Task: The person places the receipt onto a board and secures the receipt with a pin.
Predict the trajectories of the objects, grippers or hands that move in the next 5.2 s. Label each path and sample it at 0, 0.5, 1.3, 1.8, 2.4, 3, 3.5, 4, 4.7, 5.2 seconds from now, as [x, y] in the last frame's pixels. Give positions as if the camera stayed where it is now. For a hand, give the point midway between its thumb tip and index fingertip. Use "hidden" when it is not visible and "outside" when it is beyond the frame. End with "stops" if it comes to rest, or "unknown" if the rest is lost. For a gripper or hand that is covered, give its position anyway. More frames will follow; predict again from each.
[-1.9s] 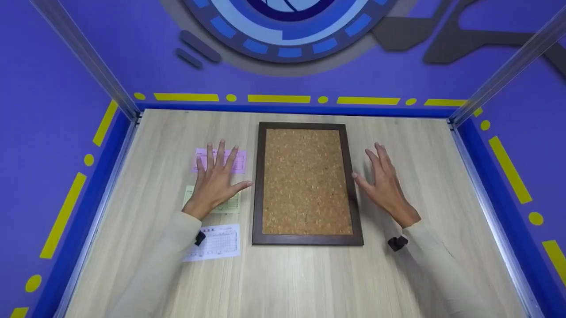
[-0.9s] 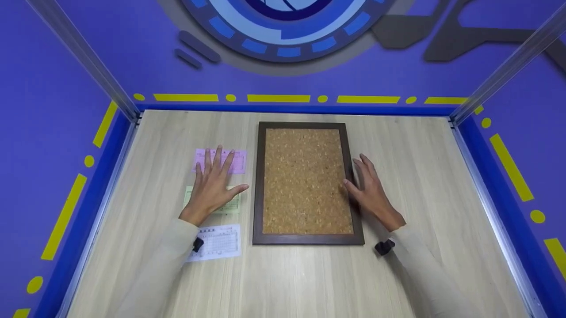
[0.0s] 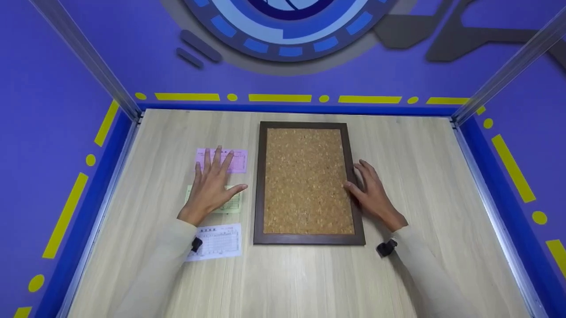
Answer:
left hand: [243, 173] [243, 173] [239, 174] [235, 174] [228, 175] [219, 178] [209, 182] [206, 187] [198, 187] [196, 188]

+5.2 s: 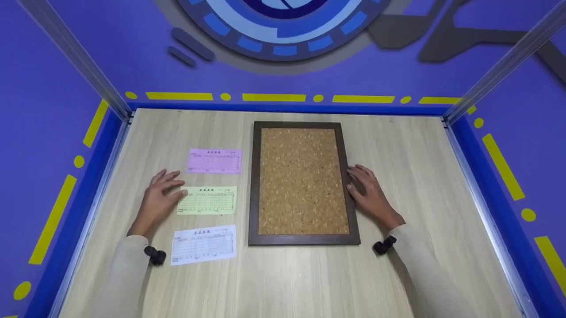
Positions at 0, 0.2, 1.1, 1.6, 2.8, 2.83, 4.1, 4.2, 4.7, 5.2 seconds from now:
green paper receipt: [207, 201] [208, 200] [208, 194] [208, 195] [210, 193] [210, 193] [214, 190] [214, 189] stops

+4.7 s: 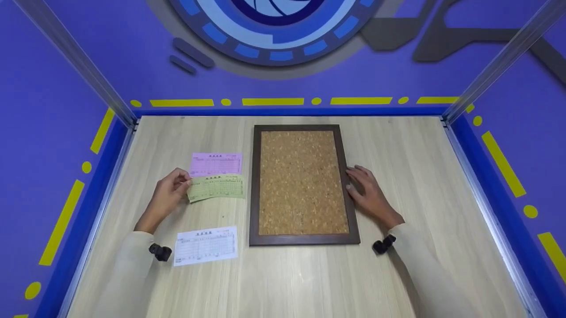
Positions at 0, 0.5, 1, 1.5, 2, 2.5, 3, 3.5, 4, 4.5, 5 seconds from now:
green paper receipt: [216, 187] [217, 187] [217, 186] [216, 185] [216, 183] [217, 179] [218, 180] [223, 180] [229, 179] [234, 179] [238, 179]
left hand: [194, 184] [195, 185] [196, 183] [196, 182] [195, 180] [195, 178] [197, 179] [201, 179] [206, 178] [212, 177] [217, 177]

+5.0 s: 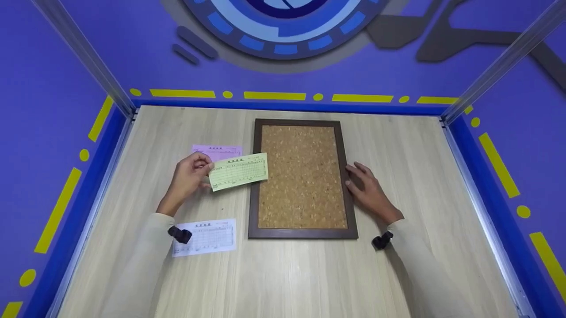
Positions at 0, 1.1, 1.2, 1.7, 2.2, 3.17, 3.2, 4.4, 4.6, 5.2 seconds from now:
green paper receipt: [239, 171] [250, 170] [250, 170] [255, 170] [261, 169] [271, 168] [272, 168] [280, 162] [282, 162] [294, 157]
left hand: [217, 169] [228, 166] [229, 166] [233, 166] [239, 164] [249, 162] [250, 162] [259, 157] [260, 155] [270, 150]
right hand: [349, 177] [349, 177] [349, 176] [342, 174] [338, 173] [315, 174] [314, 175] [307, 171] [309, 172] [320, 169]

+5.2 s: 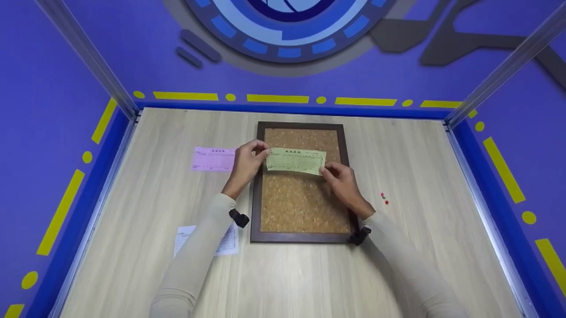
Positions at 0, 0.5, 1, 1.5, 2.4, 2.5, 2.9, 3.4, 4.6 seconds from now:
green paper receipt: [296, 161] [301, 159] [303, 158] [305, 156] [304, 154] stops
left hand: [273, 153] [278, 151] [279, 150] [282, 148] stops
right hand: [323, 172] [328, 173] [328, 172] [330, 170] [330, 169] [330, 169] [329, 167] stops

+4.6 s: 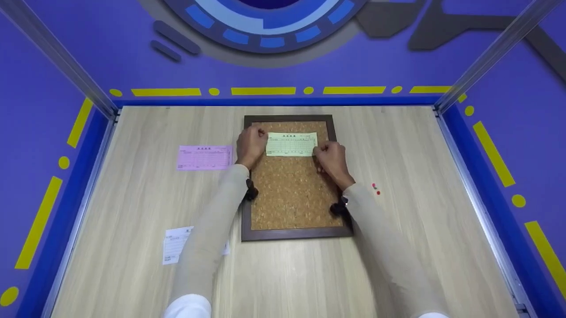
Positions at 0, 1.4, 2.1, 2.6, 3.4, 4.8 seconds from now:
right hand: [321, 156] [320, 157] [321, 157] [324, 159] [339, 163] [363, 166]

